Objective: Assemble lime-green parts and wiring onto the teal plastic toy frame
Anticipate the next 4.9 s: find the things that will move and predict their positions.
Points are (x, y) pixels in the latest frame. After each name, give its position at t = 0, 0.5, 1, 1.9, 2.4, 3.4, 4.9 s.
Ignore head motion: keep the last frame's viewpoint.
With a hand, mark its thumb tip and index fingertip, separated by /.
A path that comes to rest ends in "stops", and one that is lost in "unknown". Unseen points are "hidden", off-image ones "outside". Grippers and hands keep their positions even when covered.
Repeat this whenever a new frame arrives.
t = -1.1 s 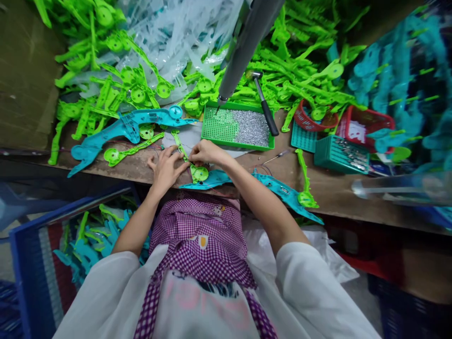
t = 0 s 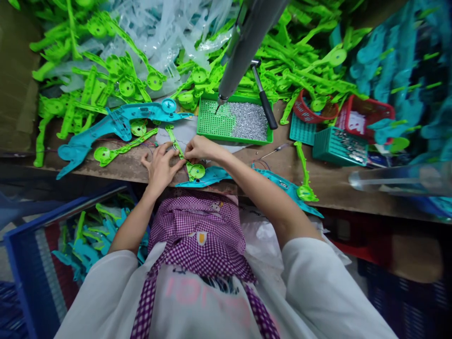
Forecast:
thin black wire: (186, 158) (196, 165) (199, 165) (201, 167) (208, 169) (210, 168) (228, 172)
left hand: (185, 159)/(180, 155) (185, 158)/(180, 154) (185, 158)/(180, 154) (188, 162)/(182, 152) (188, 161)/(181, 155) (206, 175)/(208, 173) (207, 174)/(210, 174)
right hand: (186, 157)/(187, 160) (195, 180)/(197, 179) (201, 166)/(202, 167) (204, 168)/(206, 169) (211, 170)/(213, 171) (214, 172)/(211, 171) (239, 168)/(238, 170)

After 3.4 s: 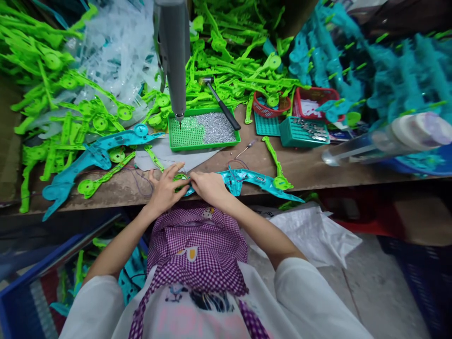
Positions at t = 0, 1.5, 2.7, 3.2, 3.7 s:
thin black wire: (189, 178) (207, 178) (211, 174) stops
left hand: (186, 185)/(189, 183) (187, 184)/(191, 184) (189, 182)/(192, 183) (199, 180)/(201, 177) (202, 177)/(210, 179)
right hand: (193, 181)/(192, 180) (216, 172)/(216, 174) (219, 174)/(214, 171) (215, 174)/(213, 175) (216, 175)/(214, 176)

